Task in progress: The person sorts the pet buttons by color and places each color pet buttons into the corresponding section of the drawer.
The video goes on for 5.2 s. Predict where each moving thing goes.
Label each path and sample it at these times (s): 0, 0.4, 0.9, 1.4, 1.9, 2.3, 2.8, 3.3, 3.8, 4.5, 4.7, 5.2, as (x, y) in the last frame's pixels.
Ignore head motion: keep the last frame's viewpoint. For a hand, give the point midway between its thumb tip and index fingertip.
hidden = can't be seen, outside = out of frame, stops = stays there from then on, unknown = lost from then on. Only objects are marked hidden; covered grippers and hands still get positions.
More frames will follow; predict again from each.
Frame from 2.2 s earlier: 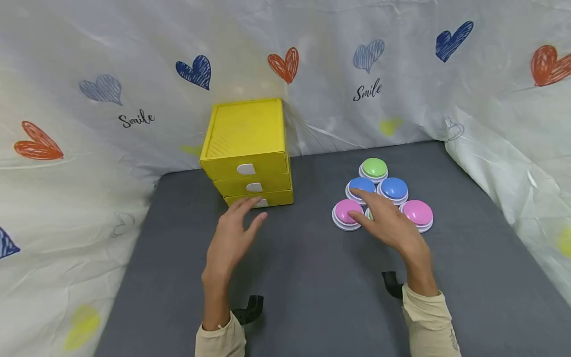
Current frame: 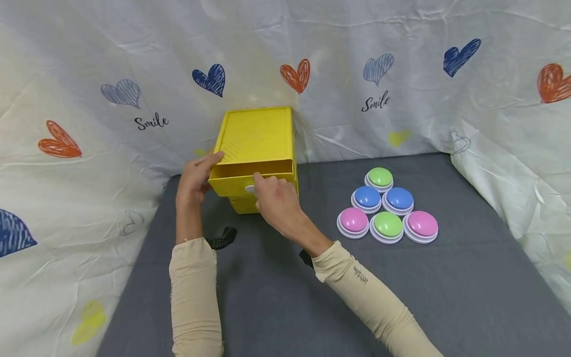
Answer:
yellow drawer with white handle: (252, 181) (250, 188) (245, 197) (243, 201) (236, 208) stops
pink pet button: (353, 222) (353, 222) (353, 222) (353, 222) (353, 222) (348, 221) (348, 217) (313, 179) (236, 181) (228, 196) (228, 195) (234, 195)
right hand: (248, 190) (246, 201) (239, 216) (240, 215) (318, 198) (327, 218) (328, 214) (294, 177) (218, 181) (209, 195) (210, 192) (293, 183)

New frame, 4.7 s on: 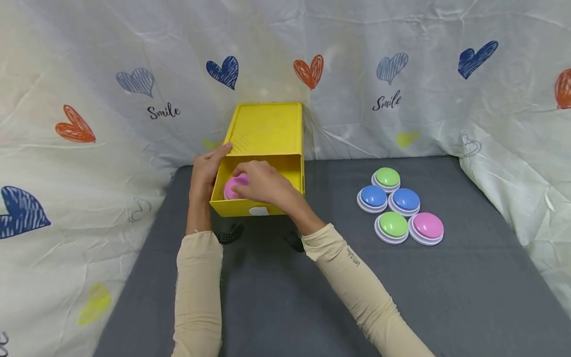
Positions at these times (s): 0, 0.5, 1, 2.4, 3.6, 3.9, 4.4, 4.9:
pink pet button: (427, 227) (427, 227) (425, 223) (430, 211) (330, 174) (292, 170) (276, 176) (276, 183)
right hand: (220, 183) (302, 178) (396, 207) (404, 203) (306, 170) (270, 167) (253, 174) (256, 183)

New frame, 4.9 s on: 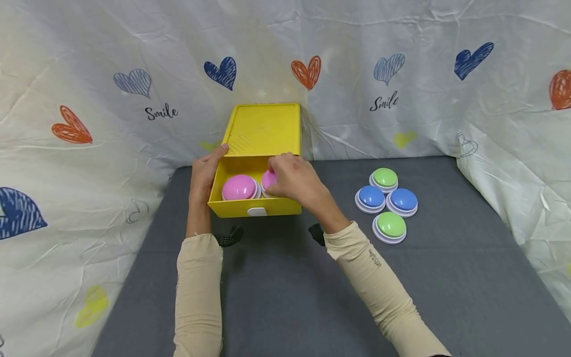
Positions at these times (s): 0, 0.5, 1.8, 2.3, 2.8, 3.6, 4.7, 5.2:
yellow drawer with white handle: (257, 201) (257, 201) (258, 183) (259, 171) (260, 167) stops
yellow drawer with white handle: hidden hidden hidden (260, 188) (260, 188) (264, 187) (264, 197) (262, 201)
pink pet button: (274, 183) (274, 184) (280, 170) hidden hidden hidden hidden hidden
right hand: (254, 183) (253, 184) (244, 190) (245, 174) (245, 167) (250, 187) (254, 211) (255, 219)

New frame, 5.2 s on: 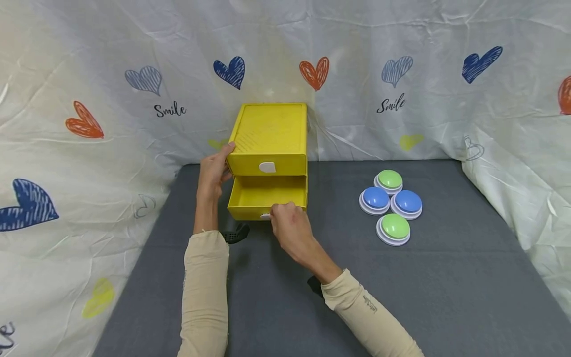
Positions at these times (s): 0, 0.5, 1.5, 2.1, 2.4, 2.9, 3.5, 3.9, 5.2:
yellow drawer with white handle: (268, 199) (269, 202) (271, 211) stops
green pet button: (393, 228) (393, 228) (393, 228) (391, 226) (391, 227) (392, 225) (380, 206) (341, 194) (255, 196)
right hand: (260, 216) (261, 221) (345, 199) (366, 221) (366, 222) (368, 219) (355, 201) (318, 188) (235, 195)

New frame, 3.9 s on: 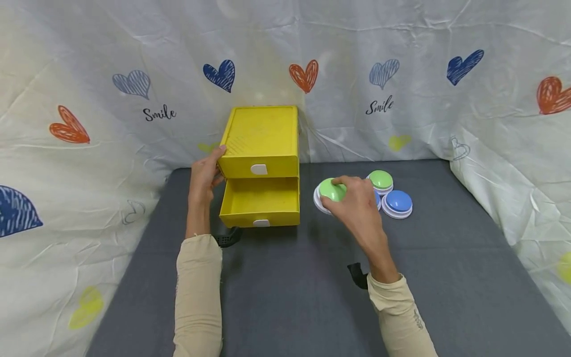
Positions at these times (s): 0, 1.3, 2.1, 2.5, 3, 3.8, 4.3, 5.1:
green pet button: (331, 194) (247, 199) (241, 204) (243, 204) stops
right hand: (309, 189) (227, 198) (223, 205) (230, 198) (295, 189) (360, 178) (356, 179) (357, 174)

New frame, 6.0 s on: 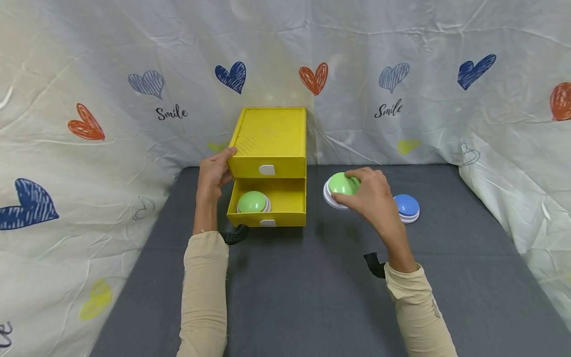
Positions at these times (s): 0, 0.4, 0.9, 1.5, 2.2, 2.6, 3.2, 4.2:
yellow drawer with white handle: (273, 207) (273, 207) (273, 207) (273, 207) (269, 215) (266, 215) (266, 190) (270, 186)
green pet button: (342, 188) (300, 189) (279, 195) (281, 201) (288, 200) (288, 200) hidden hidden
right hand: (319, 185) (279, 188) (263, 198) (266, 203) (257, 220) (254, 219) (259, 191) (261, 213)

